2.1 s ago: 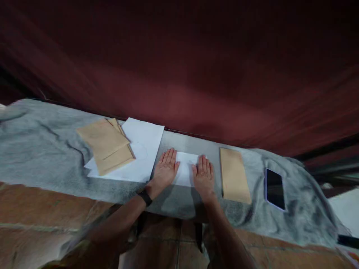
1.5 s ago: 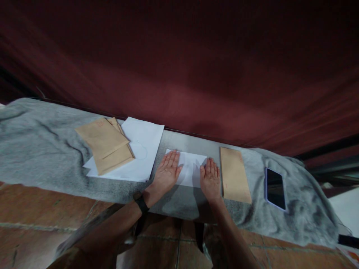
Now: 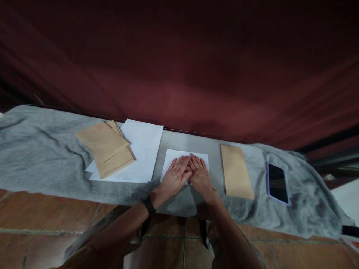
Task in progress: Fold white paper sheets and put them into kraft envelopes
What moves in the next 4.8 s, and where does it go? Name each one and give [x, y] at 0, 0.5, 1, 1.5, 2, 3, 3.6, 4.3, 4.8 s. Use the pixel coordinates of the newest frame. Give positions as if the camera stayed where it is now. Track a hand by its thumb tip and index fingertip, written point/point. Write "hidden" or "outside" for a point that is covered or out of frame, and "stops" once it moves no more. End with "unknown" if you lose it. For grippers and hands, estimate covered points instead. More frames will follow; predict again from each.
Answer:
left hand: [190, 173]/[190, 161] [185, 167]/[180, 153] [182, 167]/[175, 152] [187, 174]/[188, 160] [186, 174]/[185, 162] [186, 171]/[184, 158] [185, 166]/[187, 155] [183, 165]/[177, 153] [183, 167]/[185, 156]
right hand: [190, 169]/[187, 159] [194, 167]/[198, 156] [199, 170]/[206, 159] [192, 174]/[193, 160] [191, 175]/[195, 162] [197, 171]/[201, 158] [188, 166]/[190, 156] [197, 167]/[203, 156] [199, 168]/[206, 158]

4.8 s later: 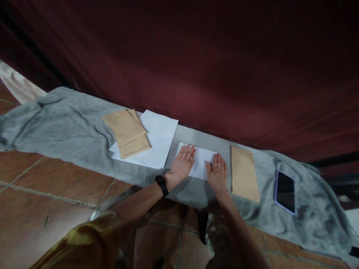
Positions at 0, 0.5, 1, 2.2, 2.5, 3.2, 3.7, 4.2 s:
left hand: [192, 161]/[195, 152] [190, 169]/[198, 163] [190, 175]/[191, 164] [191, 159]/[192, 149] [187, 158]/[186, 148] [190, 171]/[196, 159] [193, 169]/[193, 155] [195, 170]/[193, 156]
right hand: [207, 164]/[215, 156] [209, 164]/[216, 156] [209, 163]/[216, 155] [198, 158]/[202, 151] [203, 160]/[210, 153] [194, 165]/[195, 155] [202, 167]/[208, 156] [210, 167]/[219, 158]

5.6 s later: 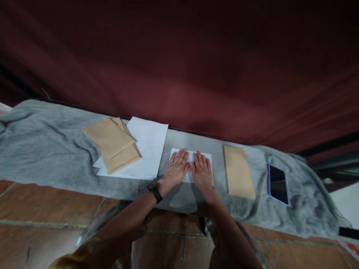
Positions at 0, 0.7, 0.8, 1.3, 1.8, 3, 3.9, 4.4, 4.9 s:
folded white paper sheet: [190, 167] [190, 167] [190, 167] [190, 167] [190, 167] [187, 152] [192, 173] [192, 171] [189, 170]
left hand: [187, 164]/[188, 154] [185, 164]/[183, 152] [185, 165]/[182, 153] [182, 166]/[180, 152] [187, 169]/[184, 156] unknown
right hand: [192, 165]/[194, 155] [199, 166]/[205, 156] [200, 166]/[206, 156] [206, 167]/[212, 158] [208, 167]/[210, 164] [202, 161]/[198, 160] [211, 174]/[208, 168] [210, 173]/[210, 170] [202, 163]/[201, 158]

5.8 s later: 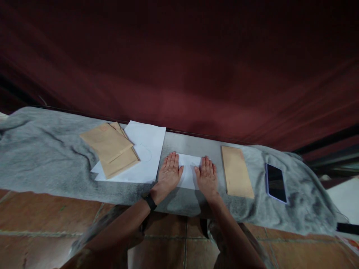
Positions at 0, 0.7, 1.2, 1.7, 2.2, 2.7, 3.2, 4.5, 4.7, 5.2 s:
left hand: [181, 167]/[177, 155] [186, 173]/[192, 160] [187, 168]/[189, 157] [183, 167]/[180, 155] [180, 169]/[176, 155] [185, 183]/[188, 169] [180, 178]/[175, 163] [186, 167]/[184, 155] [185, 167]/[181, 155] [187, 170]/[180, 156]
right hand: [197, 169]/[203, 159] [188, 171]/[190, 160] [191, 168]/[193, 158] [197, 169]/[204, 159] [201, 173]/[212, 163] [188, 182]/[194, 168] [198, 182]/[209, 169] [193, 168]/[199, 158] [196, 169]/[203, 158] [206, 168]/[210, 160]

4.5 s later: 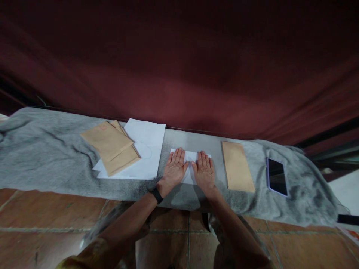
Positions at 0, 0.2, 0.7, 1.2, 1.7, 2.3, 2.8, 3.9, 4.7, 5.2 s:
left hand: [187, 163]/[184, 152] [185, 164]/[181, 152] [187, 166]/[180, 153] [187, 169]/[188, 159] [187, 168]/[188, 159] [198, 175]/[194, 161] [192, 170]/[185, 156] [182, 173]/[183, 159] [183, 171]/[177, 158] [178, 175]/[171, 162]
right hand: [193, 164]/[199, 154] [197, 165]/[203, 154] [206, 163]/[211, 156] [210, 164]/[213, 161] [209, 166]/[209, 170] [209, 165]/[207, 164] [209, 165]/[209, 162] [184, 175]/[189, 162] [195, 174]/[203, 163] [203, 178]/[212, 169]

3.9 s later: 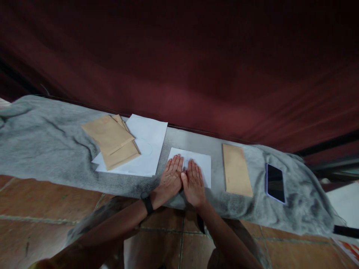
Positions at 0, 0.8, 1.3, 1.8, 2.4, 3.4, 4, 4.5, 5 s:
left hand: [180, 173]/[183, 158] [182, 171]/[177, 157] [177, 174]/[171, 161] [182, 184]/[187, 171] [178, 181]/[172, 167] [187, 171]/[192, 158] [185, 164]/[189, 154] [184, 161]/[181, 150] [179, 160]/[173, 150]
right hand: [183, 175]/[189, 162] [194, 174]/[203, 164] [201, 179]/[211, 171] [183, 182]/[187, 170] [192, 184]/[202, 172] [187, 165]/[190, 156] [188, 162]/[191, 154] [194, 162]/[200, 154] [199, 165]/[210, 158]

